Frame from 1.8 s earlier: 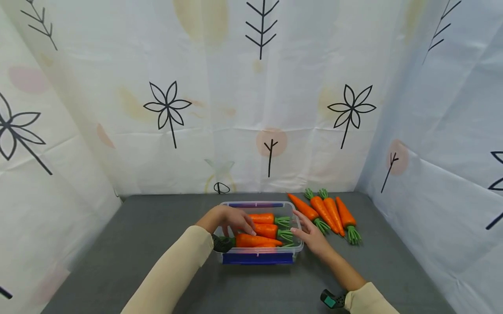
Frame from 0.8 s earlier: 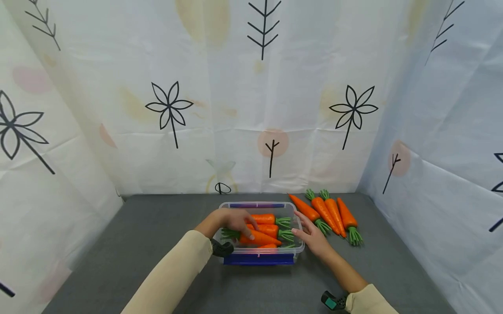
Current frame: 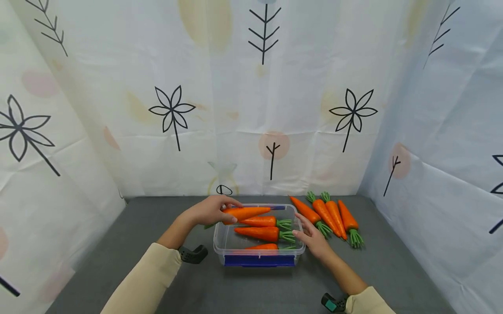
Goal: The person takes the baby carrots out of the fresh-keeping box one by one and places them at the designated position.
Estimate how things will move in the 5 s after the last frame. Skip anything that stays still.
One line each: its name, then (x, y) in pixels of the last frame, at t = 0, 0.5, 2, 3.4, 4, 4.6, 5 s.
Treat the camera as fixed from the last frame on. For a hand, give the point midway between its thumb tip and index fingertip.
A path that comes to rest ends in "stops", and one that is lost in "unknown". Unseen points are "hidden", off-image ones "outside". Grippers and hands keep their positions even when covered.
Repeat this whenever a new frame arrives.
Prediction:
orange toy carrot with green top: (240, 214) (220, 198) (199, 218) stops
left hand: (239, 216) (217, 200) (196, 219) (215, 194) (247, 213) (254, 231) (256, 238)

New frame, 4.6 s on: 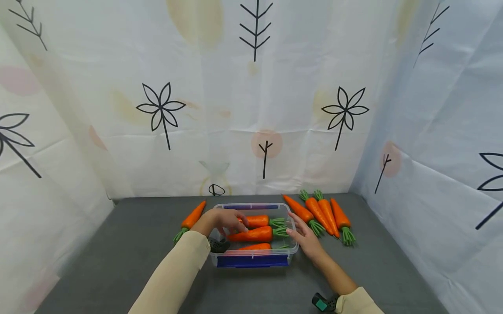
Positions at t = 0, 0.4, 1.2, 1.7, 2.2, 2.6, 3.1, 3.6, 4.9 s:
orange toy carrot with green top: (257, 235) (257, 238) (258, 230) (253, 227) (251, 223) (246, 213) (229, 200) (209, 197) (178, 216)
left hand: (247, 231) (250, 238) (255, 237) (246, 228) (241, 226) (237, 218) (222, 205) (202, 201) (171, 221)

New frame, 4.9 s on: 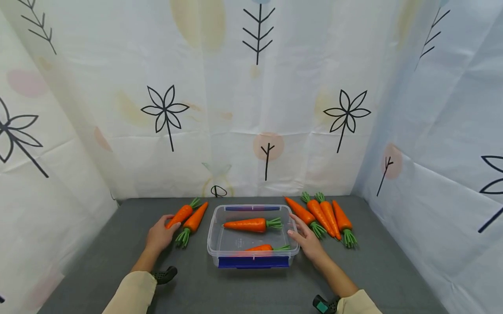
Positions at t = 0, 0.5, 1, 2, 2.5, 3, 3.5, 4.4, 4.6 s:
left hand: (174, 222) (174, 225) (176, 224) (179, 207) (204, 197) (235, 207) (247, 218) (243, 230) (242, 232)

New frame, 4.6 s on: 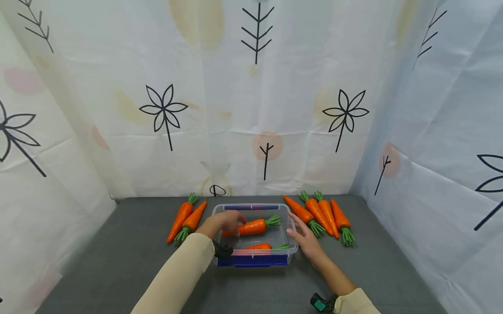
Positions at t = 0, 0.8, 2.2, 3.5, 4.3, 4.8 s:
orange toy carrot with green top: (251, 228) (251, 223) (213, 200) (168, 211) (169, 219) (169, 220)
left hand: (241, 232) (241, 225) (201, 207) (157, 222) (158, 227) (160, 228)

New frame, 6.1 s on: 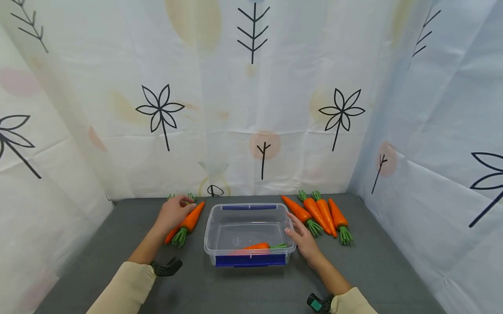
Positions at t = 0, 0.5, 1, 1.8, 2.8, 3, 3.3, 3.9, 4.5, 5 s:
orange toy carrot with green top: (256, 247) (256, 247) (256, 247) (256, 249) (256, 236) (253, 229) (245, 215) (216, 203) (186, 200) (158, 205)
left hand: (192, 206) (230, 218) (246, 236) (253, 246) (249, 240) (247, 234) (238, 221) (209, 211) (180, 207) (154, 212)

